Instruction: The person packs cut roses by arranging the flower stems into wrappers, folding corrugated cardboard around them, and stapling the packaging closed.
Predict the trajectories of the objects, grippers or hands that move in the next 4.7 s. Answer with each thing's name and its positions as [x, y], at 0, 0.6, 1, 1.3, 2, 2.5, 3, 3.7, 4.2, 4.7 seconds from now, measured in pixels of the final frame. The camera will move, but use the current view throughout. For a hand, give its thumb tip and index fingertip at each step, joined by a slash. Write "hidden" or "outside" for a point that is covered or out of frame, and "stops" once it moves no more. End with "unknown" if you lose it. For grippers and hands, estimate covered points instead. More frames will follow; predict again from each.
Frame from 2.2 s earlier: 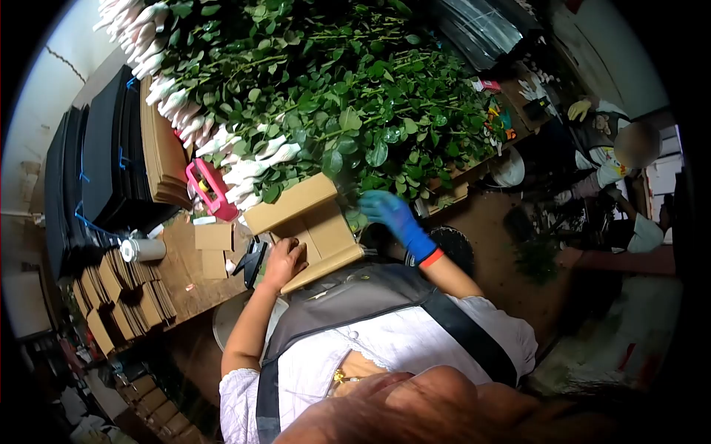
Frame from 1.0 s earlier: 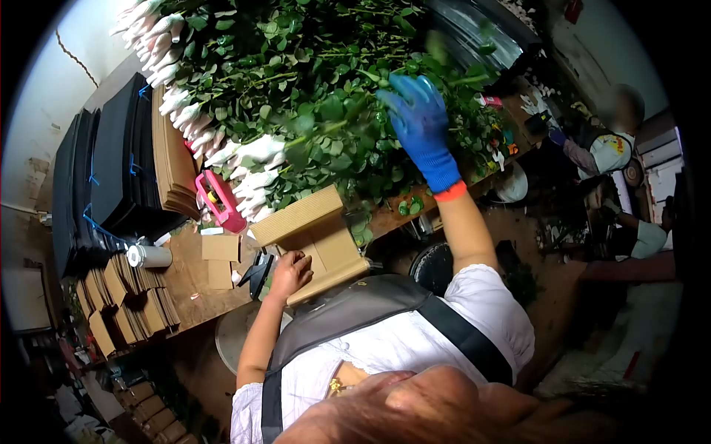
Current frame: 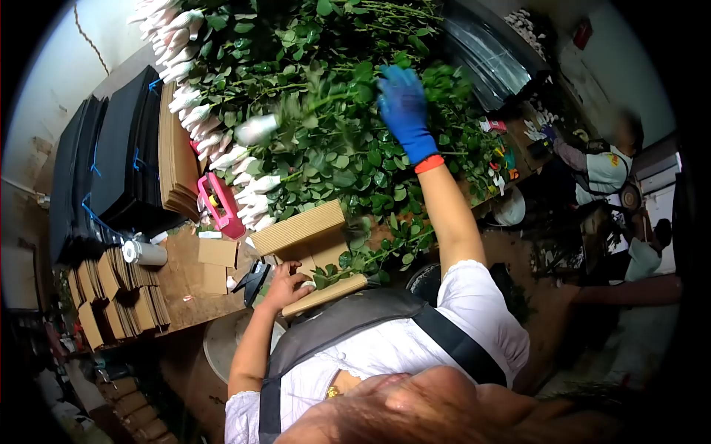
long-stemmed rose: [355, 89] [381, 235] [374, 249] [374, 249] [374, 249] hidden hidden hidden hidden hidden
long-stemmed rose: hidden hidden [320, 128] [295, 104] [366, 242] [375, 242] [375, 235] [363, 241] [363, 241] hidden
long-stemmed rose: hidden hidden hidden hidden hidden hidden hidden [373, 129] [365, 189] [372, 244]
left hand: [310, 290]/[307, 281] [310, 289]/[289, 258] [311, 290]/[308, 275] [305, 280]/[305, 276] [304, 277]/[297, 260] [307, 277]/[303, 259] [305, 277]/[292, 259] [305, 277]/[300, 273] [306, 278]/[301, 268] [306, 277]/[301, 261]
right hand: [380, 93]/[378, 81] [386, 232]/[382, 232] [331, 128]/[325, 116] [327, 103]/[315, 93] [388, 232]/[379, 231] [390, 236]/[382, 230] [398, 227]/[388, 221] [391, 123]/[393, 119] [393, 178]/[376, 172] [373, 217]/[372, 213]

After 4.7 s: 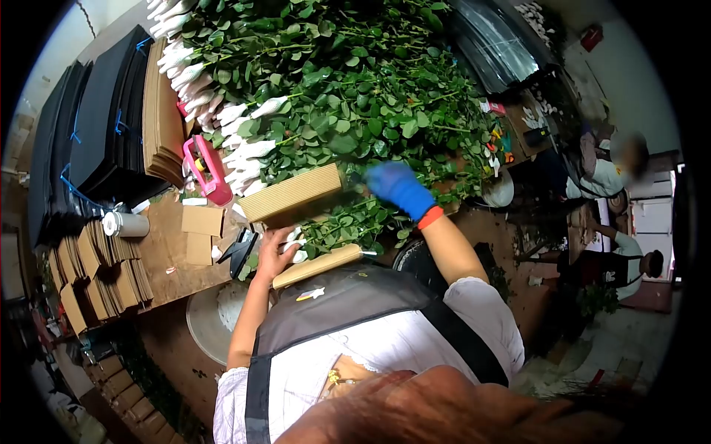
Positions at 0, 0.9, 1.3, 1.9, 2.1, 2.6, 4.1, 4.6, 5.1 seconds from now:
long-stemmed rose: [361, 105] [370, 77] [364, 63] [361, 201] [361, 206] [361, 206] hidden hidden hidden
long-stemmed rose: hidden hidden hidden hidden [353, 107] [364, 93] [351, 197] hidden hidden
white foam bud nets: hidden hidden hidden hidden hidden hidden [279, 243] [242, 237] [254, 238]
left hand: [297, 247]/[292, 229] [293, 240]/[290, 232] [292, 238]/[290, 233] [291, 237]/[281, 223] [291, 237]/[286, 224] [290, 237]/[281, 224] [287, 230]/[272, 220] [252, 238]/[250, 241] [256, 232]/[260, 238]
right hand: [371, 186]/[369, 182] [418, 80]/[413, 51] [419, 98]/[415, 79] [372, 203]/[369, 195] [373, 185]/[369, 175] [397, 91]/[393, 79] [307, 218]/[316, 210] [303, 219]/[310, 207] [308, 223]/[309, 204]

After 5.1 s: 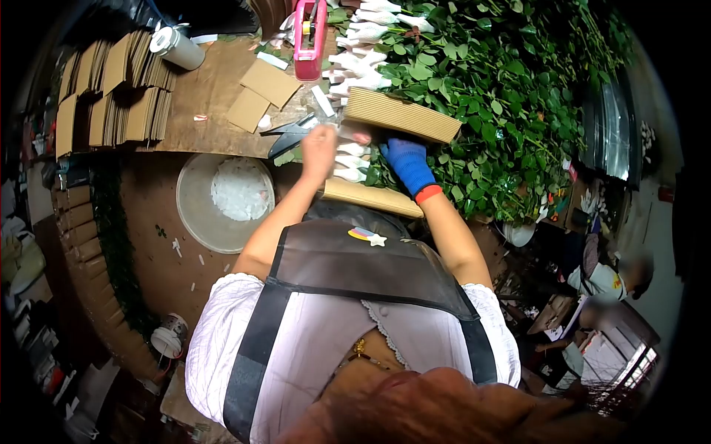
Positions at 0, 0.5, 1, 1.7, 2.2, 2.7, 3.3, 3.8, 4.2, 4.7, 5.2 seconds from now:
white foam bud nets: [329, 133] [335, 145] [324, 159] [321, 183] [237, 203] [235, 194] hidden hidden hidden hidden hidden
left hand: [331, 127]/[330, 136] [333, 143]/[331, 148] [337, 160]/[330, 161] [340, 175]/[332, 170] [257, 192]/[246, 191] [350, 179]/[340, 130] [353, 167]/[344, 138] [356, 157]/[351, 145] [357, 155]/[348, 131] [354, 146]/[347, 137] [354, 142]/[339, 125]
right hand: [378, 149]/[389, 132] [376, 157]/[389, 145] [377, 155]/[386, 144] [365, 178]/[372, 173] [367, 175]/[371, 174] [367, 169]/[370, 163] [361, 158]/[368, 149] [369, 149]/[379, 144] [360, 147]/[370, 142] [371, 147]/[369, 137] [376, 147]/[375, 130]

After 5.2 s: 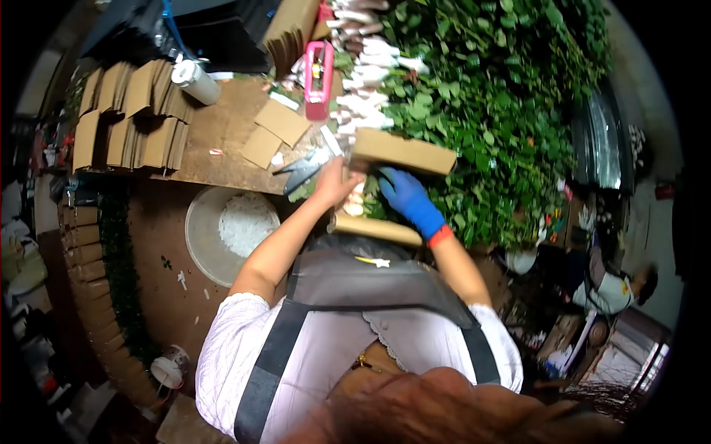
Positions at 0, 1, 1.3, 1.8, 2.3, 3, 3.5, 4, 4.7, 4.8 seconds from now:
long corrugated cardboard sheet: [293, 20] [336, 87] [400, 118] [412, 131] [412, 122] [408, 110] [405, 112] [406, 124] [410, 118] [416, 122]
small cardboard divider: [282, 122] [282, 122] [282, 122] [282, 122] [282, 122] [273, 116] [276, 137] [371, 192] [371, 196] [380, 198]
left hand: [360, 179]/[346, 163] [369, 242]/[374, 242] [344, 179]/[339, 184] [361, 189]/[347, 185] [374, 208]/[378, 181] [373, 195]/[384, 177] [376, 205]/[384, 182] [363, 205]/[370, 186] [362, 199]/[359, 195] [363, 198]/[361, 194]
right hand: [381, 182]/[380, 167] [388, 187]/[389, 166] [424, 195]/[422, 193] [385, 212]/[382, 203] [378, 173]/[383, 152] [283, 131]/[281, 112] [304, 135]/[303, 128] [379, 201]/[386, 209] [392, 204]/[392, 205] [435, 195]/[430, 186]

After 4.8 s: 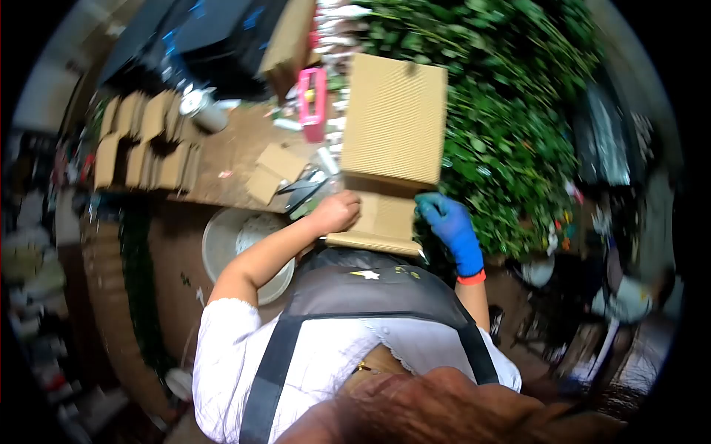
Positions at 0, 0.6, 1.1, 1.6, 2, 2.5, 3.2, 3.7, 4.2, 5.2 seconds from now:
long-stemmed rose: hidden [501, 164] [525, 184] [536, 201] [451, 249] [444, 243] stops
long-stemmed rose: hidden hidden hidden hidden hidden hidden [493, 121] [532, 131] [511, 98] [436, 230]
left hand: [358, 214]/[355, 210] [358, 215]/[360, 209] [359, 223]/[361, 209] [359, 229]/[360, 212] [358, 232]/[353, 184] [356, 233]/[360, 220] [361, 231]/[361, 221] [360, 231]/[362, 220] [357, 232]/[362, 221] [358, 232]/[366, 209]
right hand: [422, 206]/[418, 197] [497, 168]/[504, 159] [561, 226]/[568, 216] [545, 256]/[546, 247] [481, 257]/[477, 255] [457, 232]/[461, 226] [509, 132]/[514, 125] [552, 174]/[558, 177] [542, 143]/[546, 128] [506, 151]/[508, 143]

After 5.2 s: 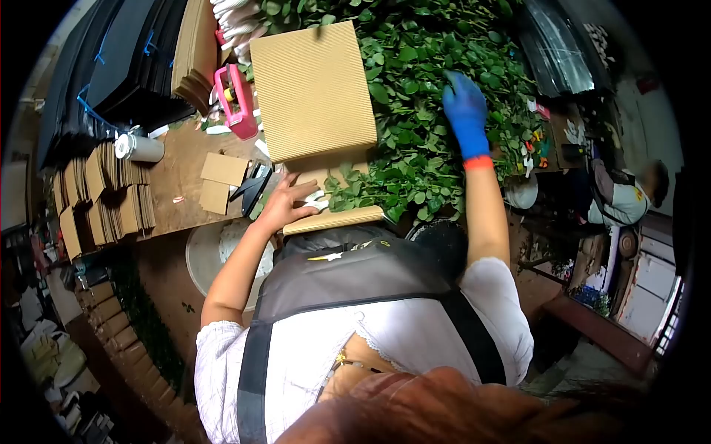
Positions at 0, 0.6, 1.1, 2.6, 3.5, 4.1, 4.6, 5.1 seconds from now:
long-stemmed rose: [428, 87] [550, 39] [380, 136] [399, 174] hidden hidden hidden hidden
long-stemmed rose: hidden hidden hidden [416, 85] [389, 170] [398, 175] [398, 175] hidden
long-stemmed rose: hidden hidden hidden hidden hidden [413, 92] [479, 94] [378, 157]
left hand: [315, 213]/[316, 187] [315, 212]/[317, 187] [311, 200]/[314, 188] [315, 198]/[310, 174] [305, 188]/[292, 159] [306, 185]/[302, 167] [308, 184]/[302, 168] [310, 185]/[302, 173]
right hand: [446, 84]/[446, 75] [517, 69]/[523, 68] [448, 149]/[442, 127] [417, 101]/[416, 83] [409, 171]/[409, 165] [415, 97]/[418, 87] [516, 133]/[519, 120] [399, 167]/[394, 143]

